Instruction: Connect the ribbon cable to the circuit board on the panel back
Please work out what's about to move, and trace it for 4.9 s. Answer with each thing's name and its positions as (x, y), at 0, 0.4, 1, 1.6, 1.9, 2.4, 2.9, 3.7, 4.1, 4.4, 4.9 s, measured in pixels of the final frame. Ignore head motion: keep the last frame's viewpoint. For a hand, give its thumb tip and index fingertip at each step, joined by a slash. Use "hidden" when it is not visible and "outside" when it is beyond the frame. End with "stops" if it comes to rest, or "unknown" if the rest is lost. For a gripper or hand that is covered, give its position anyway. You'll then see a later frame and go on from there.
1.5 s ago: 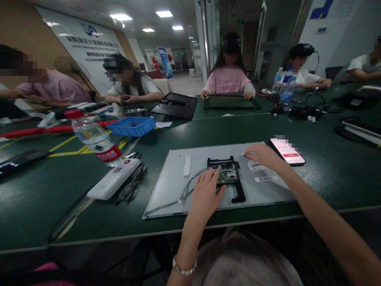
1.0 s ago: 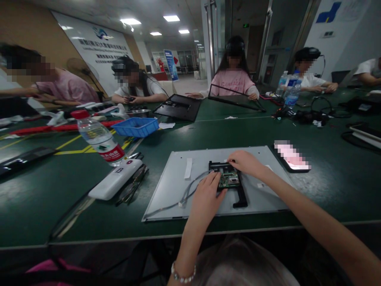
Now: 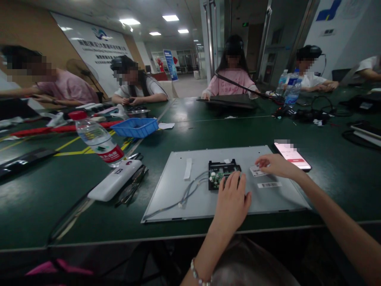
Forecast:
long white tape strip: (188, 168) (188, 168) (188, 168) (188, 168) (189, 169) (189, 170) (200, 183) (196, 187) stops
small white tape piece: (255, 168) (253, 170) (244, 174) (244, 175) (243, 174) (243, 176) (243, 178) stops
gray ribbon cable: (182, 199) (182, 199) (182, 199) (182, 199) (182, 199) (182, 199) (182, 199) (198, 179) stops
left hand: (250, 194)/(248, 177) (249, 193)/(243, 175) (251, 189)/(242, 169) (253, 190)/(245, 175) (200, 158)/(199, 152) (187, 162)/(191, 162) (193, 173)/(193, 175) (196, 189)/(199, 182) (196, 189)/(196, 181) stops
right hand: (261, 169)/(256, 166) (259, 168)/(255, 169) (247, 173)/(243, 172) (245, 177)/(241, 176) (246, 171)/(243, 170) (249, 167)/(245, 166) (223, 187)/(213, 182) (199, 219)/(196, 198) (200, 221)/(197, 198) (201, 219)/(197, 198) (202, 213)/(197, 200)

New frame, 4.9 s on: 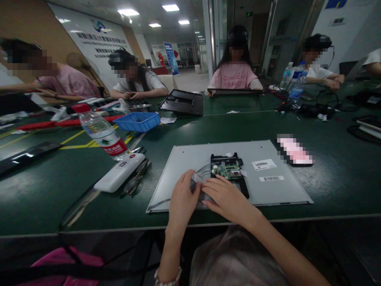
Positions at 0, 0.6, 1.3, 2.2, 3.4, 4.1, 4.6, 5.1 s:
long white tape strip: (197, 179) (197, 178) (193, 166) stops
small white tape piece: (229, 155) (229, 155) (229, 155) (229, 155) hidden (245, 149) (232, 154) (230, 153)
small white tape piece: (243, 172) (244, 169) (255, 162) (270, 162) hidden hidden hidden hidden
gray ribbon cable: (199, 172) (200, 173) (194, 177) (195, 176) (185, 187) stops
left hand: (197, 183)/(197, 172) (198, 182)/(201, 173) (191, 174)/(193, 174) (191, 174)/(193, 172) (224, 181)/(226, 170) (225, 182)/(229, 170) stops
right hand: (204, 204)/(199, 191) (247, 171)/(244, 167) (259, 161)/(256, 159) (236, 178)/(232, 172) unknown

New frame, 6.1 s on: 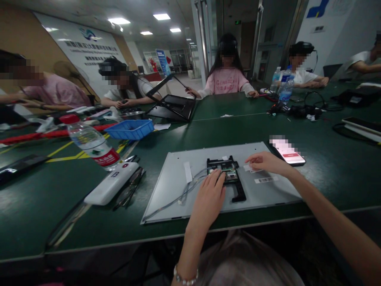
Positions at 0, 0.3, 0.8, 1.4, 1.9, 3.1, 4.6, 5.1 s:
long white tape strip: (188, 172) (188, 172) (188, 172) (188, 172) (192, 173) (193, 183) (196, 179) (189, 171)
small white tape piece: (247, 167) (241, 172) (239, 173) (239, 171) (240, 173) (240, 174) (244, 167) (257, 159)
gray ribbon cable: (182, 195) (182, 195) (182, 195) (182, 195) (182, 195) (197, 178) (199, 176) (194, 181)
left hand: (223, 188)/(226, 174) (227, 185)/(228, 173) (248, 188)/(243, 178) (246, 187)/(243, 176) (198, 173)/(199, 166) (195, 186)/(196, 180) (197, 186)/(201, 185) (190, 181)/(193, 177)
right hand: (251, 167)/(245, 165) (244, 172)/(242, 172) (242, 173)/(239, 174) (243, 170)/(239, 170) (244, 170)/(240, 171) (245, 171)/(241, 172) (249, 167)/(245, 166) (253, 159)/(249, 157)

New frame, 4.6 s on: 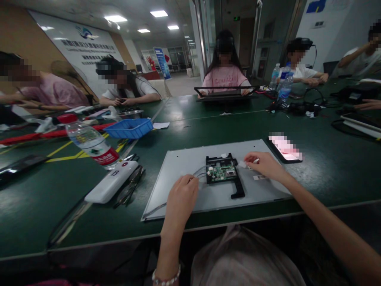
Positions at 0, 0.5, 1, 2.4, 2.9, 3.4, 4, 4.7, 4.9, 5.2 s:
long white tape strip: (195, 176) (188, 169) (190, 171) (188, 168) (188, 164) (188, 169) stops
small white tape piece: (224, 155) (224, 155) (225, 155) (241, 151) (242, 152) (242, 151) (240, 152) (226, 151) (224, 156) (223, 156)
small white tape piece: (242, 164) (255, 156) hidden hidden hidden hidden hidden hidden hidden hidden
gray ribbon cable: (198, 173) (193, 178) (194, 177) (191, 180) (181, 193) stops
left hand: (196, 183)/(199, 182) (189, 178)/(192, 175) (189, 181)/(192, 177) (185, 180)/(191, 178) (196, 180)/(196, 167) (227, 197)/(220, 169) (227, 197)/(222, 174) (232, 187)/(230, 172) stops
right hand: (248, 164)/(244, 163) (252, 156)/(248, 154) (226, 158)/(223, 158) (247, 154)/(241, 155) (245, 157)/(240, 151) (245, 164)/(240, 147) (245, 157)/(239, 152) (230, 151)/(226, 152) (227, 155)/(224, 158) (227, 158)/(224, 159)

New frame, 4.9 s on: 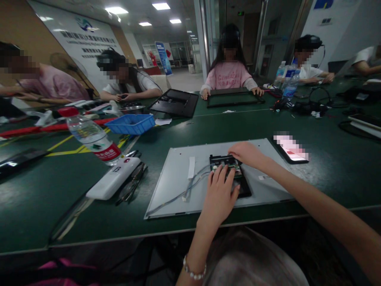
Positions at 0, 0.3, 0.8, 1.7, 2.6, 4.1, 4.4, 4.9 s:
small white tape piece: hidden hidden (269, 160) (262, 159) (245, 169) stops
gray ribbon cable: (185, 191) (185, 191) (185, 191) (185, 191) (185, 191) (195, 180) (195, 180) (198, 176)
left hand: (237, 187)/(236, 171) (236, 186)/(236, 170) (236, 186)/(236, 170) (233, 186)/(231, 168) (242, 183)/(242, 168) (190, 174)/(193, 172) (192, 179)/(194, 175) (193, 185)/(197, 184)
right hand: (232, 153)/(229, 156) (231, 156)/(229, 157) (230, 154)/(227, 157) (261, 162)/(256, 158) (248, 169)/(244, 169) (248, 163)/(244, 165) (228, 179)/(222, 181) (207, 192)/(193, 175)

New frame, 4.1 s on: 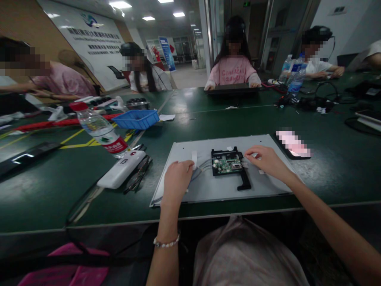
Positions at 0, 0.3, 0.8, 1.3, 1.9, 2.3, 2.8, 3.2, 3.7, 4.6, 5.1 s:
long white tape strip: (194, 160) (194, 160) (196, 166) (201, 167) (194, 169) (195, 170) (196, 170) (197, 170) (194, 162) stops
small white tape piece: (230, 149) (230, 149) (230, 149) (230, 149) (230, 149) (230, 149) (230, 149) (230, 149) (230, 149) (229, 148) (242, 144)
small white tape piece: (245, 164) (245, 164) (244, 165) (244, 165) (244, 165) (244, 165) (244, 165) (246, 165) (255, 158) (270, 155) hidden
gray ribbon cable: (196, 172) (196, 172) (199, 168) (191, 179) (200, 168) (201, 167) (202, 166) (203, 165) (194, 173) (187, 182) (187, 182)
left hand: (191, 167)/(194, 165) (193, 171)/(195, 168) (194, 176)/(198, 175) (193, 181)/(196, 173) (195, 179)/(200, 170) (199, 176)/(198, 168) (197, 174)/(198, 167) (203, 181)/(203, 171) (191, 165)/(195, 166) (216, 149)/(220, 143) (218, 161)/(220, 148)
right hand: (247, 157)/(244, 158) (227, 171)/(221, 173) (207, 183)/(194, 167) (207, 179)/(199, 179) (202, 183)/(197, 186) (200, 206)/(199, 185) (221, 200)/(215, 184) (249, 169)/(245, 164) (260, 157)/(256, 158) (230, 149)/(227, 150) (243, 145)/(242, 146)

